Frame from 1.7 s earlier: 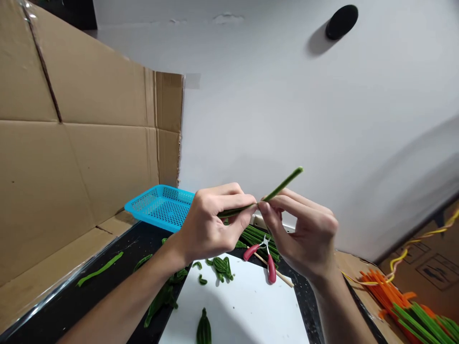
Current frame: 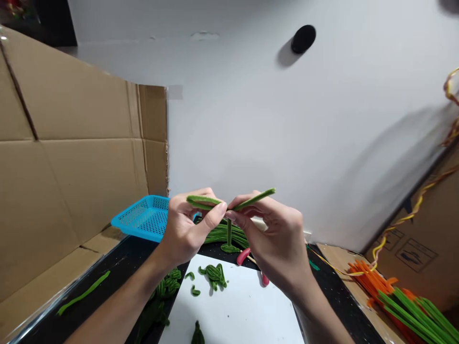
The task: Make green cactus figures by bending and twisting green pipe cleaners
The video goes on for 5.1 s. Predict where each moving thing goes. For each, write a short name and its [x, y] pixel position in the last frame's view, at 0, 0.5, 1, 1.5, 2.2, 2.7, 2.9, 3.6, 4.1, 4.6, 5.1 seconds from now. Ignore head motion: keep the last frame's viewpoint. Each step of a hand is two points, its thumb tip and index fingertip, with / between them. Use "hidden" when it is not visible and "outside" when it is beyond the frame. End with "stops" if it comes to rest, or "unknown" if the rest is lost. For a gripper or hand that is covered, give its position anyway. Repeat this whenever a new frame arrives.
green pipe cleaner cactus piece: [231, 206] [250, 186] [241, 191] [228, 195] [231, 192] [236, 194] [238, 194] [233, 193] [230, 195] [235, 194] [239, 195]
left hand: [226, 202]/[222, 227] [243, 214]/[238, 209] [228, 188]/[223, 189] [226, 189]/[220, 195] [234, 192]/[232, 188] [240, 197]/[242, 189] [243, 202]/[244, 192] [234, 191]/[233, 189] [231, 191]/[229, 192] [239, 197]/[239, 198] [243, 200]/[244, 198]
right hand: [231, 209]/[228, 213] [250, 191]/[255, 194] [240, 199]/[244, 204] [226, 204]/[232, 212] [229, 202]/[232, 207] [243, 189]/[244, 188] [242, 193]/[238, 188] [237, 193]/[234, 196] [235, 194]/[235, 198] [236, 195]/[237, 192] [240, 192]/[240, 186]

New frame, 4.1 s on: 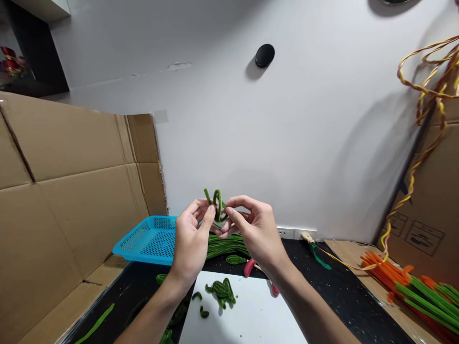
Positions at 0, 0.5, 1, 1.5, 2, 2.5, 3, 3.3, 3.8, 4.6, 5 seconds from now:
green pipe cleaner cactus piece: [218, 207] [222, 205] [226, 206] [230, 206] [229, 209] [226, 225] [218, 219] [219, 220] [224, 217] [219, 210] [216, 209]
left hand: [218, 203]/[218, 204] [226, 207]/[228, 209] [231, 210]/[232, 207] [232, 212]/[233, 210] [233, 212]/[232, 222] [228, 211]/[227, 208] [218, 203]/[219, 198] [220, 205]/[223, 201] [223, 208]/[228, 203] [217, 203]/[211, 201] [214, 201]/[207, 199]
right hand: [220, 206]/[223, 210] [221, 207]/[224, 203] [225, 203]/[226, 197] [233, 198]/[236, 198] [234, 200]/[232, 204] [224, 213]/[224, 213] [217, 219]/[213, 200] [220, 215]/[214, 205] [226, 212]/[222, 214] [220, 208]/[222, 212] [218, 211]/[218, 212]

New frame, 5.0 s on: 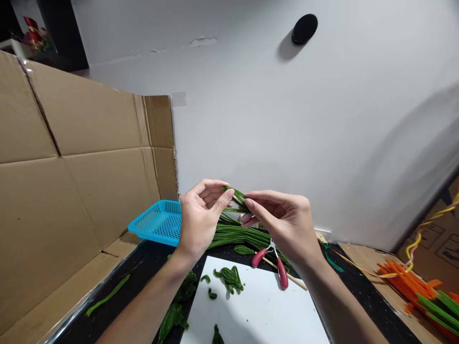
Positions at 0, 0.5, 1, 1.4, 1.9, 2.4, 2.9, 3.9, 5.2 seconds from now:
green pipe cleaner cactus piece: [239, 198] [237, 199] [237, 198] [252, 186] [239, 191] [236, 193] [240, 191] [237, 197] [244, 223]
left hand: [238, 189]/[229, 186] [237, 190]/[227, 189] [239, 193]/[228, 189] [249, 199]/[245, 182] [238, 188]/[232, 186] [235, 189]/[237, 185] [242, 191]/[240, 184] [236, 191]/[239, 183] [260, 219]/[256, 211]
right hand: [243, 200]/[241, 201] [240, 200]/[239, 199] [236, 202]/[238, 209] [254, 189]/[256, 192] [243, 195]/[242, 197] [240, 198]/[238, 203] [242, 196]/[242, 201] [238, 201]/[239, 206] [252, 210]/[250, 212]

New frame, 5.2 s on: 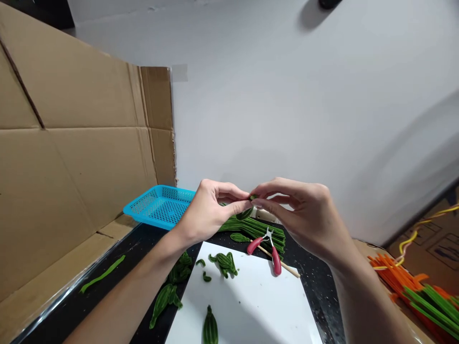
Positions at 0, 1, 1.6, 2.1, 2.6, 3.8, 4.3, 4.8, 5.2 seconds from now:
green pipe cleaner cactus piece: [245, 211] [255, 194] [252, 192] [239, 183] [232, 186] [232, 189] [226, 187] [229, 204] [230, 198]
left hand: [263, 208]/[259, 199] [261, 193]/[260, 191] [257, 192]/[262, 184] [252, 177]/[251, 190] [260, 185]/[253, 189] [250, 192]/[249, 194] [251, 195]/[243, 197] [246, 201]/[251, 209] [259, 201]/[252, 209]
right hand: [255, 198]/[252, 200] [264, 182]/[265, 188] [260, 186]/[263, 194] [262, 183]/[261, 190] [258, 189]/[257, 199] [250, 190]/[254, 206] [255, 196]/[247, 194] [251, 200]/[253, 210] [259, 206]/[261, 216]

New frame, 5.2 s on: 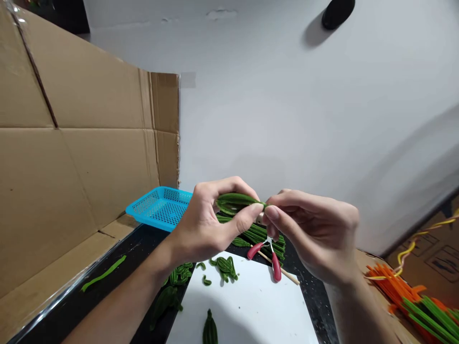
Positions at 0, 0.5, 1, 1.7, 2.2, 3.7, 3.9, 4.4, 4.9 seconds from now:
green pipe cleaner cactus piece: [238, 203] [243, 188] [233, 186] [234, 184] [234, 180] [248, 213] [251, 218] [236, 186] [235, 183]
left hand: [267, 206]/[260, 214] [269, 189]/[259, 200] [267, 194]/[251, 201] [259, 193]/[252, 199] [264, 196]/[248, 201] [233, 199]/[250, 219] [236, 200]/[249, 217] [258, 190]/[255, 201] [258, 183]/[244, 207]
right hand: [266, 211]/[268, 221] [275, 204]/[265, 204] [260, 208]/[255, 216] [256, 194]/[252, 204] [263, 201]/[258, 200] [251, 205]/[258, 221] [248, 206]/[252, 221] [273, 202]/[266, 202] [272, 204]/[262, 201]

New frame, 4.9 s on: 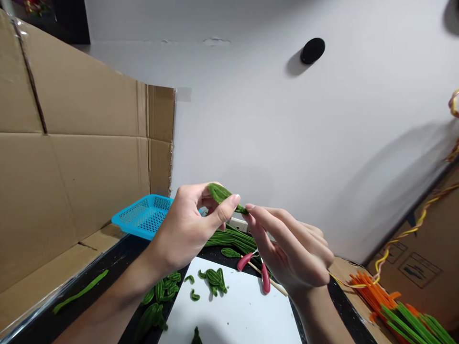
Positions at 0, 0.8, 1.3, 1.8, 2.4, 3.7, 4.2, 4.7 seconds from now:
green pipe cleaner cactus piece: [222, 195] [233, 209] [225, 213] [239, 200] [251, 206] [252, 204] [252, 205] [249, 203]
left hand: [243, 196]/[230, 218] [242, 211]/[245, 223] [236, 214]/[240, 221] [246, 203]/[243, 221] [255, 206]/[250, 232] [245, 203]/[238, 222] [246, 204]/[242, 216] [249, 204]/[241, 210]
right hand: [257, 215]/[246, 212] [259, 215]/[248, 226] [248, 213]/[244, 229] [260, 206]/[256, 210] [260, 195]/[258, 224] [249, 203]/[251, 226] [245, 209]/[249, 233] [244, 207]/[244, 215]

